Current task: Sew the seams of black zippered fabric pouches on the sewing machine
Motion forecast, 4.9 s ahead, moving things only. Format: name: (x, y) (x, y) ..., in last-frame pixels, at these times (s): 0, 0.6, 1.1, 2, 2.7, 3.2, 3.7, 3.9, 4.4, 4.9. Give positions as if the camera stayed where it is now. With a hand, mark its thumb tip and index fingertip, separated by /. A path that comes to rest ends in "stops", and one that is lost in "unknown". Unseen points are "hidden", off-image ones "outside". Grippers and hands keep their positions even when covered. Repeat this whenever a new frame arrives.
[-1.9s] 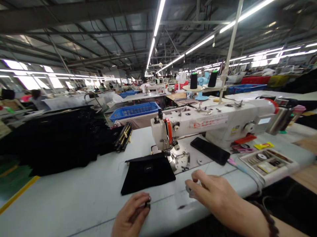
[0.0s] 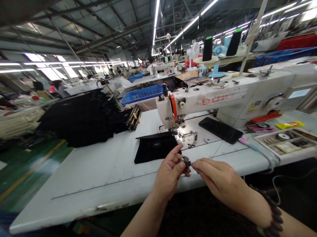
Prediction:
metal bobbin case: (185, 162) (184, 163) (178, 144) (163, 153) hidden hidden hidden (170, 137) (181, 125) (188, 119)
empty silver bobbin: (208, 140) (208, 140) (208, 140) (214, 144) (215, 77) (214, 75) stops
left hand: (186, 162)/(184, 152) (186, 167)/(183, 162) (179, 146)/(180, 142) (163, 155)/(163, 149) unknown
right hand: (201, 169)/(193, 174) (220, 142)/(214, 144) (224, 71)/(223, 73) (217, 145)/(211, 145) (222, 77)/(214, 74) (220, 82)/(212, 77) (232, 73)/(234, 80) (221, 77)/(226, 80) (219, 73)/(219, 77) (220, 73)/(220, 78)

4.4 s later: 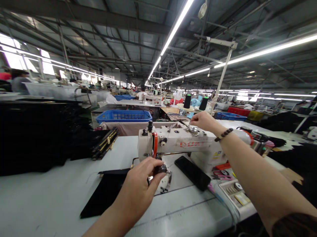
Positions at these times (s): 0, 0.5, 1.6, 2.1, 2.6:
metal bobbin case: (160, 169) (168, 163) (174, 161) (177, 163) (183, 172)
left hand: (160, 172)/(164, 168) (169, 165)/(173, 162) (176, 164)/(179, 161) (178, 164)/(180, 161) (184, 175)/(190, 167)

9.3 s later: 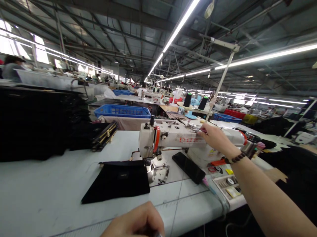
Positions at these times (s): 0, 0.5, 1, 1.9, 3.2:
metal bobbin case: hidden hidden hidden (139, 205) (137, 234)
red-handled thread snips: (215, 170) (215, 170) (215, 170) (162, 222) hidden
right hand: (200, 132)/(202, 132) (200, 130)/(201, 132) (203, 156)/(204, 157) (162, 229)/(167, 226) unknown

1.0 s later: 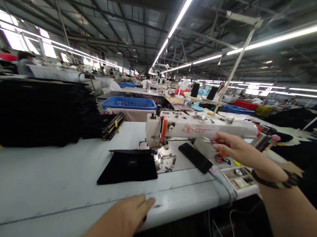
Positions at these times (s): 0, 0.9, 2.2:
metal bobbin case: hidden (149, 188) (147, 212)
red-handled thread snips: (222, 161) (169, 203) hidden
left hand: (136, 214)/(156, 198) (148, 191)/(155, 174) (146, 217)/(151, 209)
right hand: (211, 145)/(213, 147) (170, 210)/(175, 208) unknown

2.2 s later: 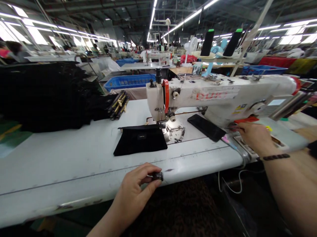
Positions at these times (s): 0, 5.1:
left hand: (156, 179)/(161, 174) (103, 122)/(104, 119)

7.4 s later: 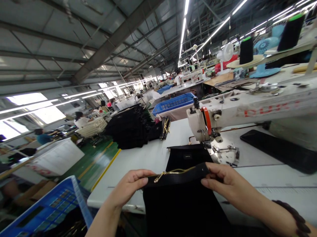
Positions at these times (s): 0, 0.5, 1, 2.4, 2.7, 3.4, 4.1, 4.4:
black pouch with gold zipper: (181, 201) (183, 203) (185, 204) (183, 199) (189, 205) (182, 200) (195, 194) (150, 137)
left hand: (149, 180)/(155, 177) (144, 181)/(150, 164) (153, 180)/(154, 168) (158, 175)/(157, 168) (165, 184)/(162, 173) (148, 178)/(150, 175) (173, 213)/(180, 173) (141, 137)/(141, 125)

